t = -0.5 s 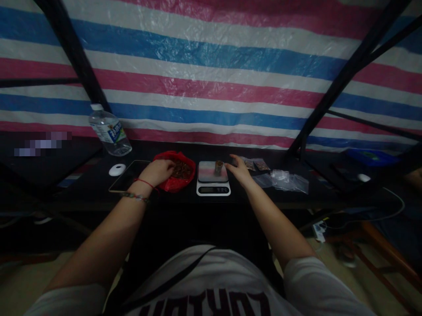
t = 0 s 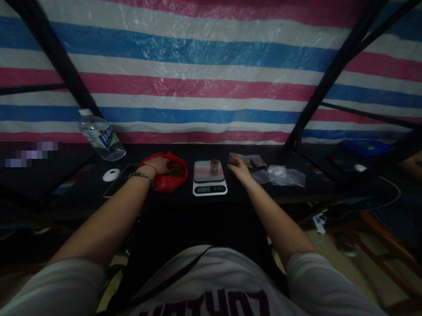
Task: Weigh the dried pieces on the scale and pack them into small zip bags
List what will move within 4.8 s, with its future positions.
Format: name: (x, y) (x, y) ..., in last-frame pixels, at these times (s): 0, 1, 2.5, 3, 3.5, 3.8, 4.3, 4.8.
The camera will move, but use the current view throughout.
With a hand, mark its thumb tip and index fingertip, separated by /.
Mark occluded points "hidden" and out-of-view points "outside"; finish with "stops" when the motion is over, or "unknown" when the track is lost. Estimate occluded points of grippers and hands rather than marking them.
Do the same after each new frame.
right hand: (228, 165)/(231, 158) (234, 164)/(233, 159) (234, 164)/(232, 161) (234, 163)/(232, 162) (234, 164)/(231, 163) (234, 164)/(230, 163) (245, 169)/(248, 169) (248, 175)/(248, 176)

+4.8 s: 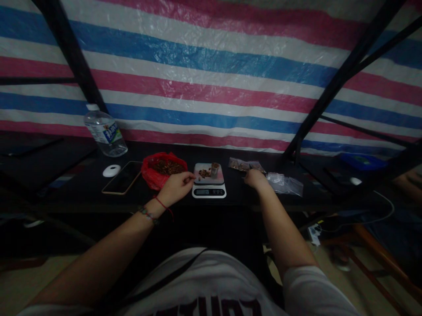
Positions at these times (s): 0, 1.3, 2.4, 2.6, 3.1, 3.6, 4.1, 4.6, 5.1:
small clear zip bag: hidden (203, 174) (196, 188) (196, 187) (196, 187) (201, 176) (200, 175) (199, 184) (192, 178)
left hand: (193, 181)/(196, 180) (196, 180)/(196, 188) (206, 202)/(202, 172) (205, 200)/(202, 175) (204, 200)/(202, 176) (193, 181)/(189, 163) (189, 176)/(188, 166) (205, 195)/(208, 175) (199, 184)/(196, 172)
right hand: (247, 180)/(247, 181) (222, 167)/(218, 165) (199, 186)/(194, 184) (198, 189)/(194, 186) (201, 188)/(197, 188) (209, 181)/(204, 172) (206, 183)/(204, 172) (202, 189)/(199, 185) (214, 172)/(216, 162)

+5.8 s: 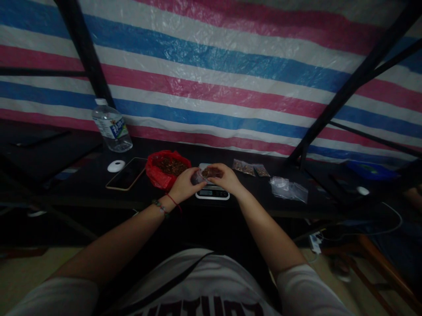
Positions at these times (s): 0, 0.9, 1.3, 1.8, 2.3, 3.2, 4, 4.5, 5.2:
small clear cup: (213, 173) (222, 168) (236, 168) hidden hidden hidden hidden hidden hidden
left hand: (205, 183)/(201, 171) (202, 178)/(199, 170) (200, 176)/(197, 169) (200, 178)/(198, 168) (200, 179)/(198, 170) (205, 178)/(202, 170) stops
right hand: (209, 180)/(208, 168) (222, 175)/(219, 163) (233, 175)/(235, 163) (201, 179)/(200, 172) (208, 177)/(205, 175) (210, 173)/(206, 172) (199, 170)/(196, 166) (199, 171)/(197, 170) (208, 163)/(203, 160)

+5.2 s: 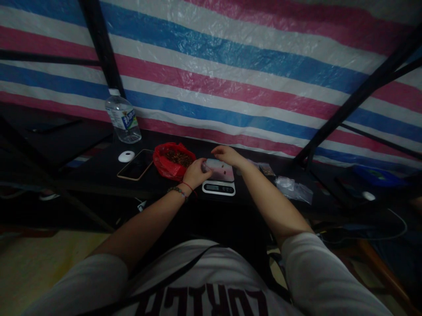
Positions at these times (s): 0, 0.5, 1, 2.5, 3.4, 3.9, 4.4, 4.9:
small clear zip bag: (206, 166) (206, 166) (207, 168) (219, 174) (218, 175) (219, 177) (219, 179) (219, 182)
left hand: (212, 170)/(208, 161) (212, 170)/(209, 161) (212, 172)/(211, 163) (221, 181)/(221, 181) (215, 167)/(211, 165) (215, 168)/(211, 168) (216, 170)/(212, 170) (217, 174)/(214, 174)
right hand: (216, 159)/(211, 155) (225, 171)/(221, 170) (213, 166)/(208, 165) (227, 168)/(226, 169) (227, 169)/(227, 168) (226, 168)/(226, 168) (222, 172)/(221, 171) (218, 174)/(217, 174)

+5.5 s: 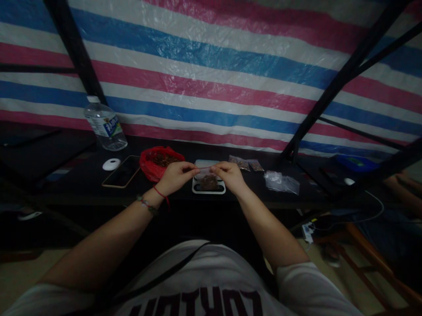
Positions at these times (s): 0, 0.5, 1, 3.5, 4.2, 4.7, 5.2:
small clear cup: hidden hidden (229, 168) (166, 163) (171, 162) (175, 162) (174, 166)
small clear zip bag: (208, 178) (219, 154) (251, 160) (246, 161) stops
red plastic bag of dried pieces: (160, 164) (160, 164) (162, 163) (171, 169) stops
left hand: (199, 171)/(199, 171) (191, 161)/(190, 153) (176, 176)/(175, 174) (155, 155)/(163, 158) (151, 154)/(159, 157) unknown
right hand: (211, 168)/(210, 171) (223, 163)/(224, 157) (253, 156)/(263, 154) (166, 168)/(160, 165) (168, 168)/(168, 160) (172, 168)/(173, 161) (172, 170)/(173, 169)

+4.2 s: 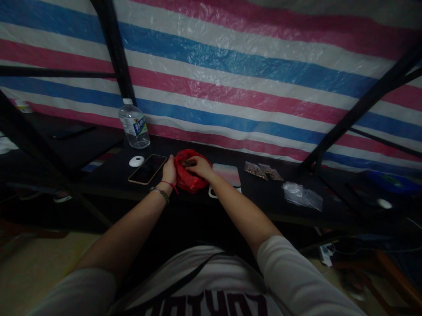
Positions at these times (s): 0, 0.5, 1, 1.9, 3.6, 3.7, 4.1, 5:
small clear cup: (189, 163) (193, 164) (192, 167) (189, 165) (196, 163) (199, 162) (230, 167) (230, 169)
right hand: (187, 169)/(187, 162) (191, 170)/(191, 163) (190, 171)/(191, 171) (187, 169)/(185, 165) (194, 168)/(193, 159) (197, 167)/(197, 159) (227, 169)/(229, 164) (290, 187)/(295, 183)

